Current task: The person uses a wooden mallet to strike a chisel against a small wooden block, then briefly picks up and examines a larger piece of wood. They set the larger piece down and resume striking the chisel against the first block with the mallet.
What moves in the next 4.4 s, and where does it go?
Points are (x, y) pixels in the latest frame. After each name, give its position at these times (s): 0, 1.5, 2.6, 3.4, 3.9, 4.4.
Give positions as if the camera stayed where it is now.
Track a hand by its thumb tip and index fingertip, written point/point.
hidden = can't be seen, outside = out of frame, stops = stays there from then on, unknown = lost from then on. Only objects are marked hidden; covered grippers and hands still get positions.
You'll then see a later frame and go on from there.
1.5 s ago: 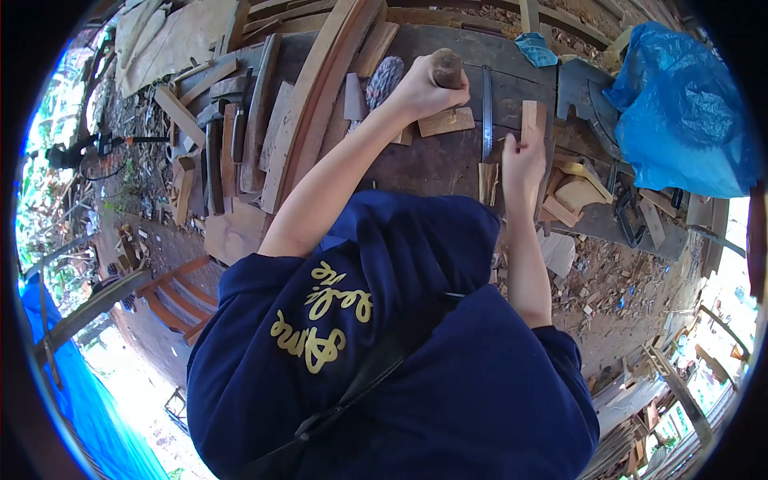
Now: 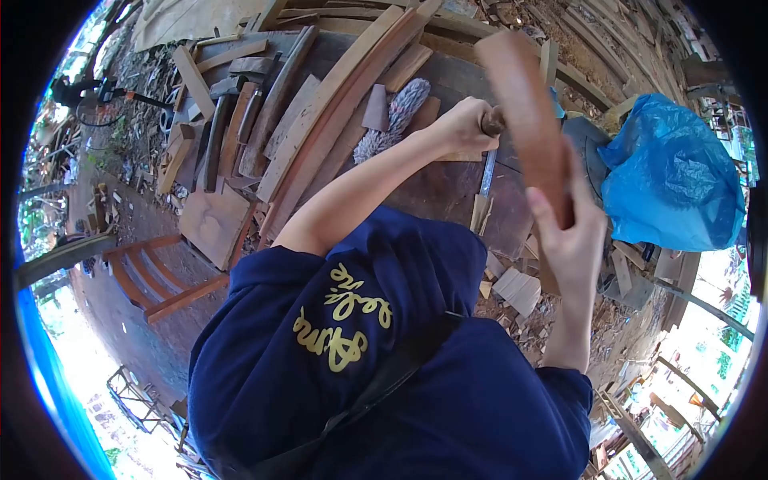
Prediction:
wood-handled chisel: (492, 122) (502, 126) (497, 131) (468, 112) (439, 114) (439, 119)
long wooden mallet bar: (536, 144) (584, 139) (537, 155) (564, 179) (480, 213) (468, 211)
left hand: (498, 139)/(503, 128) (496, 145)/(490, 136) (497, 150)/(489, 143) (476, 130)/(472, 130) (459, 134)/(461, 134) (465, 139)/(464, 138)
right hand: (526, 192)/(559, 141) (577, 176)/(606, 135) (529, 201)/(556, 160) (561, 201)/(586, 172) (479, 233)/(496, 201) (468, 230)/(483, 200)

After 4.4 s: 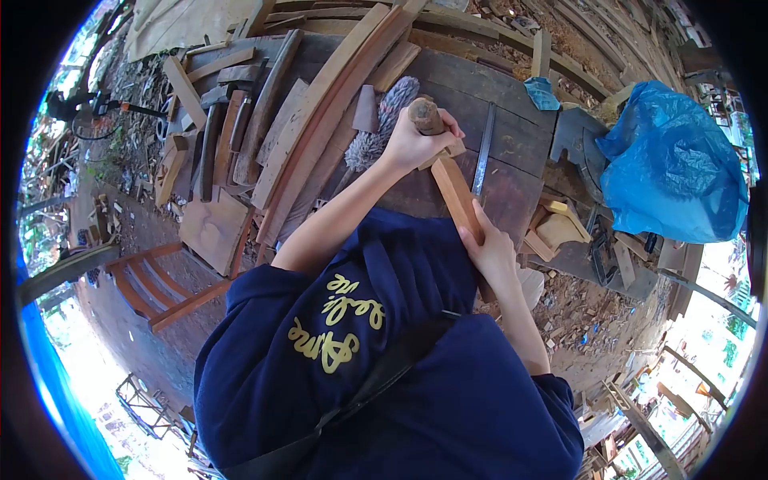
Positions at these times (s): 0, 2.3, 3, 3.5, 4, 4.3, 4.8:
wood-handled chisel: (426, 119) (437, 102) (439, 101) (440, 102) (448, 111) (455, 106) (460, 124)
long wooden mallet bar: (462, 210) (458, 204) (458, 204) (458, 205) (546, 148) (625, 138) (518, 141)
left hand: (453, 138)/(452, 137) (460, 114)/(449, 114) (462, 112)/(449, 114) (462, 111)/(450, 116) (463, 121)/(453, 122) (464, 118)/(453, 122) (474, 133)/(469, 126)
right hand: (462, 229)/(477, 199) (459, 222)/(472, 191) (458, 222)/(473, 191) (459, 222)/(473, 191) (541, 175)/(567, 139) (608, 185)/(651, 133) (514, 206)/(551, 151)

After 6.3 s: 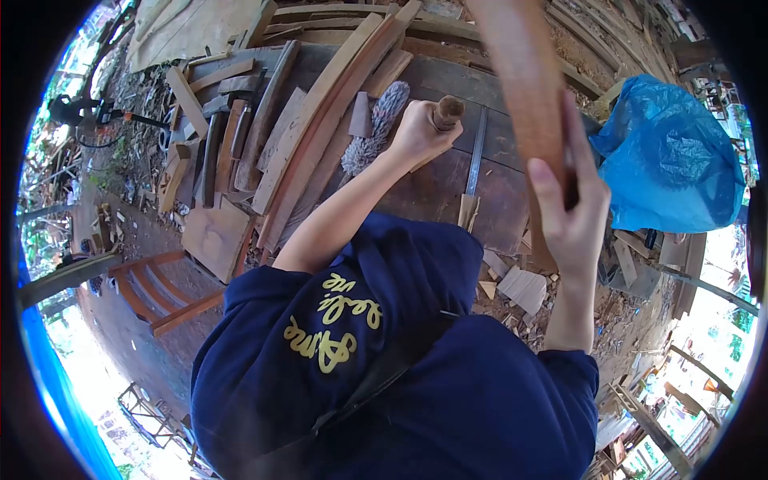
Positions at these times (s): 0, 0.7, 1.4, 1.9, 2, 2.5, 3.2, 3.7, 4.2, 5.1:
wood-handled chisel: (446, 114) (446, 116) (440, 118) (448, 122) (455, 119) (456, 121) (454, 124) (456, 127) (455, 132) (455, 141)
long wooden mallet bar: (536, 120) (489, 126) (475, 134) (490, 128) (532, 114) (511, 126) (537, 126) (509, 128) (467, 156) (469, 191)
left hand: (458, 125)/(447, 129) (462, 121)/(452, 124) (463, 129)/(458, 127) (464, 126)/(461, 124) (463, 133)/(457, 129) (467, 133)/(460, 132) (465, 138)/(457, 138) (466, 139)/(460, 138) (467, 137)/(458, 137) (457, 153)/(459, 144)
right hand: (515, 160)/(541, 98) (498, 170)/(517, 108) (491, 176)/(500, 122) (501, 170)/(515, 109) (519, 165)/(543, 100) (510, 171)/(536, 108) (524, 177)/(550, 111) (510, 190)/(536, 129) (480, 199)/(490, 146) (499, 152)/(510, 122)

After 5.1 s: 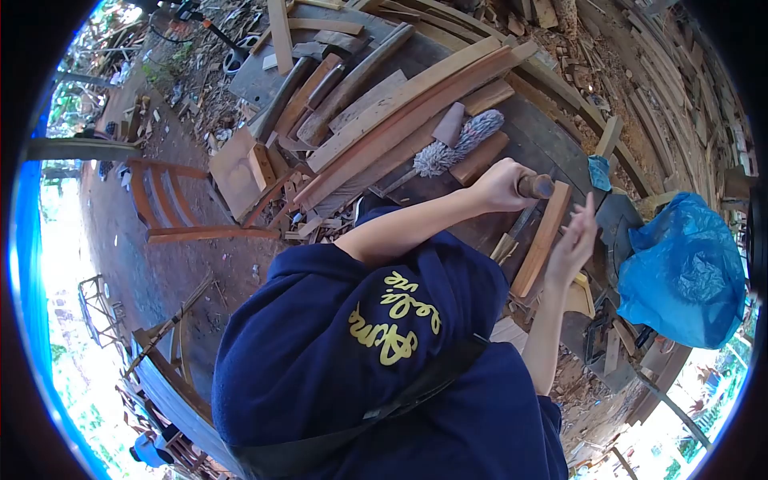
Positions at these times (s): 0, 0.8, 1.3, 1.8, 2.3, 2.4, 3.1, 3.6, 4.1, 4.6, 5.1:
wood-handled chisel: (534, 187) (521, 186) (533, 184) (538, 195) (541, 222) (544, 225) (487, 191) (521, 232) stops
wood piece with three holes: (262, 166) (262, 166) (262, 166) (262, 166) (262, 166) (262, 166) (262, 166) (262, 166) (257, 157) (262, 160) (232, 189)
thin flat wooden board: hidden hidden hidden hidden hidden hidden (257, 121) (257, 121) (250, 125) (257, 128) (213, 137)
left hand: (532, 199)/(536, 191) (475, 206)/(475, 173) (476, 211)/(473, 186) (476, 211)/(475, 186) (482, 210)/(481, 187) (489, 204)/(487, 185) (358, 155)/(356, 157) (242, 180)/(239, 180) (261, 167)/(250, 174) (266, 170)/(259, 179) (224, 198)/(236, 197)
right hand: (569, 214)/(587, 194) (529, 192)/(537, 183) (542, 191)/(544, 182) (558, 200)/(560, 199) (560, 242)/(556, 238) (560, 246)/(560, 242) (551, 181)/(552, 173) (235, 116)/(240, 107) (235, 131)/(244, 123) (243, 133)/(248, 128) (204, 130)/(208, 129)

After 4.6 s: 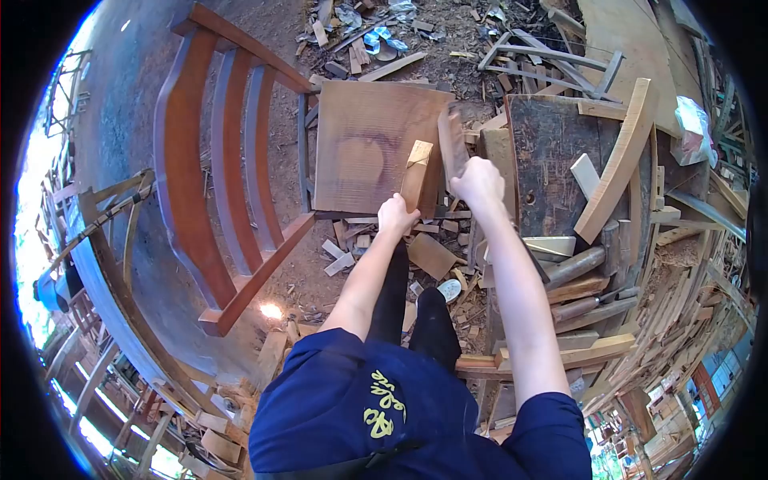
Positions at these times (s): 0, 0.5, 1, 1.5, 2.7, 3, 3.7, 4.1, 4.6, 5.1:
wood-handled chisel: (495, 327) (495, 327) (495, 327) (495, 327) (495, 327) (537, 460) (531, 450) (532, 449) (529, 440) (544, 463)
wood piece with three holes: (414, 178) (367, 222) (564, 321) (599, 323) (623, 321) stops
thin flat wooden board: (452, 146) (431, 160) (627, 337) (612, 338) (601, 338) stops
left hand: (416, 213)/(395, 205) (352, 238)/(365, 235) (541, 355)/(543, 337) (594, 335)/(582, 323) (494, 411)/(507, 406) (520, 419)/(533, 416) (528, 411)/(543, 407) stops
right hand: (459, 183)/(468, 178) (473, 221)/(471, 208) (607, 440)/(612, 436) (582, 373)/(584, 372) (556, 459)/(561, 457) (546, 457)/(548, 457) (531, 449)/(534, 446) (534, 448)/(537, 446) (534, 444)/(534, 441) (543, 467)/(543, 467)

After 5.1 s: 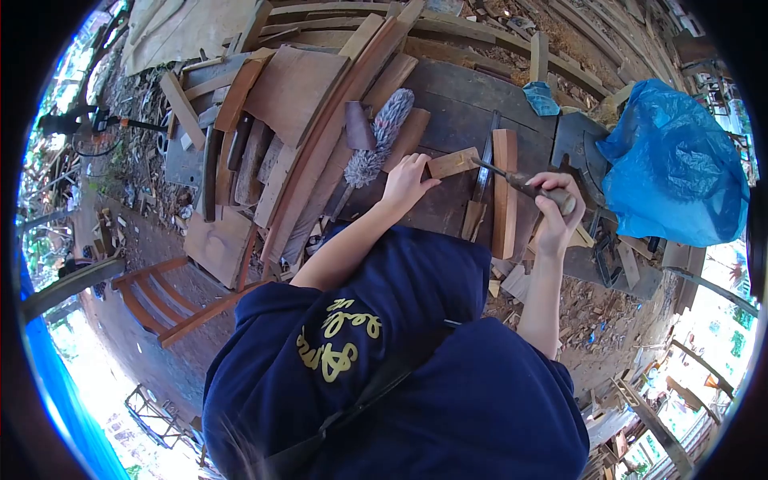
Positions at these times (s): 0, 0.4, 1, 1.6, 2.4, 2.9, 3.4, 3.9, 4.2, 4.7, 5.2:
wood-handled chisel: (526, 185) (507, 170) (509, 159) (517, 154) (510, 147) (509, 146) (511, 147) (500, 149) (498, 151) (496, 155) (492, 145)
long wooden mallet bar: (505, 196) (505, 196) (505, 196) (505, 196) (505, 196) (505, 196) (505, 196) (505, 196) (505, 196) (507, 191) (666, 184)
left hand: (438, 182)/(429, 159) (446, 177)/(438, 153) (444, 177)/(438, 155) (444, 177)/(438, 156) (444, 178)/(438, 156) (445, 178)/(438, 156) (444, 178)/(438, 156) (458, 148)/(459, 124) (521, 175)/(532, 150) (521, 172)/(519, 166) (515, 155)/(516, 154)
right hand: (542, 187)/(545, 188) (513, 156)/(515, 158) (496, 154)/(494, 150) (496, 148)/(497, 146) (490, 141)/(491, 141) (489, 140)/(490, 140) (493, 141)/(493, 141) (478, 145)/(480, 144) (477, 154)/(480, 145) (495, 215)/(518, 210) (623, 215)/(626, 194)

